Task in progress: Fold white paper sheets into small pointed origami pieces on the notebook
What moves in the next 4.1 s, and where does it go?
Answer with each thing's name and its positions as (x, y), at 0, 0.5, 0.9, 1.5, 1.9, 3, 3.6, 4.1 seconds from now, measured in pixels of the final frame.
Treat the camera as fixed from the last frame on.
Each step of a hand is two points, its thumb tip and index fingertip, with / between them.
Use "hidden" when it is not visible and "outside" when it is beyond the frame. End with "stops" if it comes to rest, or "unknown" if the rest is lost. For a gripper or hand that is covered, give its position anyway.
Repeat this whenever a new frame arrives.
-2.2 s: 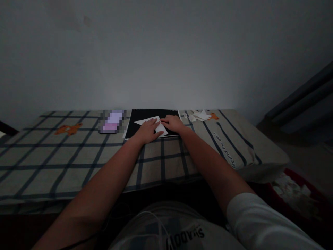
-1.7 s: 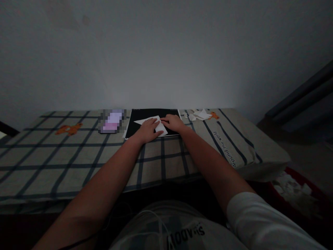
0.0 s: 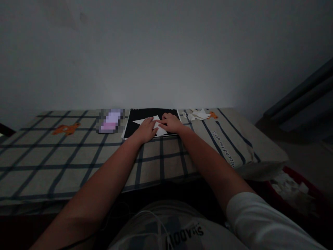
right hand: (159, 125)/(157, 122) (159, 125)/(157, 121) (159, 125)/(157, 122) (161, 122)/(159, 121) (162, 122)/(159, 122) (161, 121)/(158, 118) (166, 132)/(161, 125) (166, 136)/(162, 127)

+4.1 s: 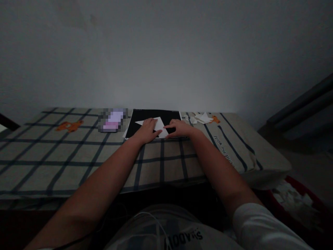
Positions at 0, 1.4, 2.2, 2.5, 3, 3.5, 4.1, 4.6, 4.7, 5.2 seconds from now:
folded white paper sheet: (157, 126) (158, 123) (157, 130) (155, 132) (156, 136) (159, 142) (159, 143) (158, 144) (158, 144) (157, 137)
left hand: (161, 131)/(157, 121) (158, 118)/(156, 120) (155, 118)/(152, 112) (154, 116)/(153, 116) (160, 119)/(158, 120) (164, 123)/(161, 123) (162, 121)/(160, 123) (161, 121)/(158, 124) (161, 121)/(158, 124) (155, 116)/(153, 116)
right hand: (167, 138)/(164, 129) (166, 120)/(166, 121) (163, 126)/(166, 127) (162, 128)/(165, 129) (163, 122)/(164, 125) (164, 123)/(165, 126) (162, 124)/(164, 127) (161, 125)/(163, 128) (160, 125)/(163, 129) (161, 128)/(166, 129)

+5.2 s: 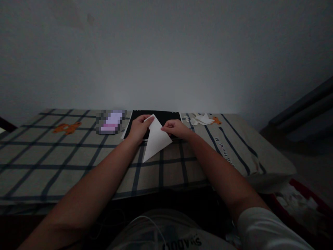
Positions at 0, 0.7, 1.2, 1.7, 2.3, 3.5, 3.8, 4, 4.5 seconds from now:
folded white paper sheet: (157, 140) (154, 139) (158, 140) (159, 146) (158, 150) (158, 145) (158, 144) stops
left hand: (154, 118)/(152, 117) (161, 122)/(159, 124) (162, 125)/(161, 127) (162, 124)/(161, 125) (161, 128)/(161, 130) (160, 126)/(160, 127) (159, 126)/(159, 127) (158, 125)/(158, 126) (158, 123)/(158, 124)
right hand: (160, 130)/(165, 131) (163, 120)/(165, 125) (166, 119)/(168, 120) (163, 124)/(165, 124) (163, 128)/(163, 129) (163, 125)/(163, 127) (163, 124)/(165, 125) stops

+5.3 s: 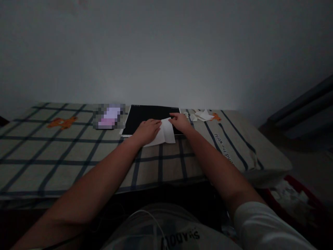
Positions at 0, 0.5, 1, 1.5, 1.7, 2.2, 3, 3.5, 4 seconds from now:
right hand: (169, 120)/(169, 115) (170, 120)/(168, 114) (170, 120)/(167, 118) (170, 120)/(167, 118) (170, 120)/(168, 118) (168, 121)/(165, 114) (168, 121)/(166, 122) (170, 119)/(170, 122) (171, 120)/(171, 122)

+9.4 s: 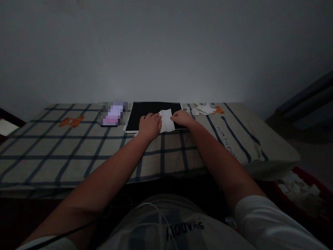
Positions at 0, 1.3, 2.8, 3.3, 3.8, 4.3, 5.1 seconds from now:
left hand: (162, 121)/(162, 117) (161, 123)/(163, 117) (161, 123)/(161, 116) (161, 123)/(162, 116) (161, 123)/(162, 117) (161, 123)/(162, 117) (161, 123)/(158, 111)

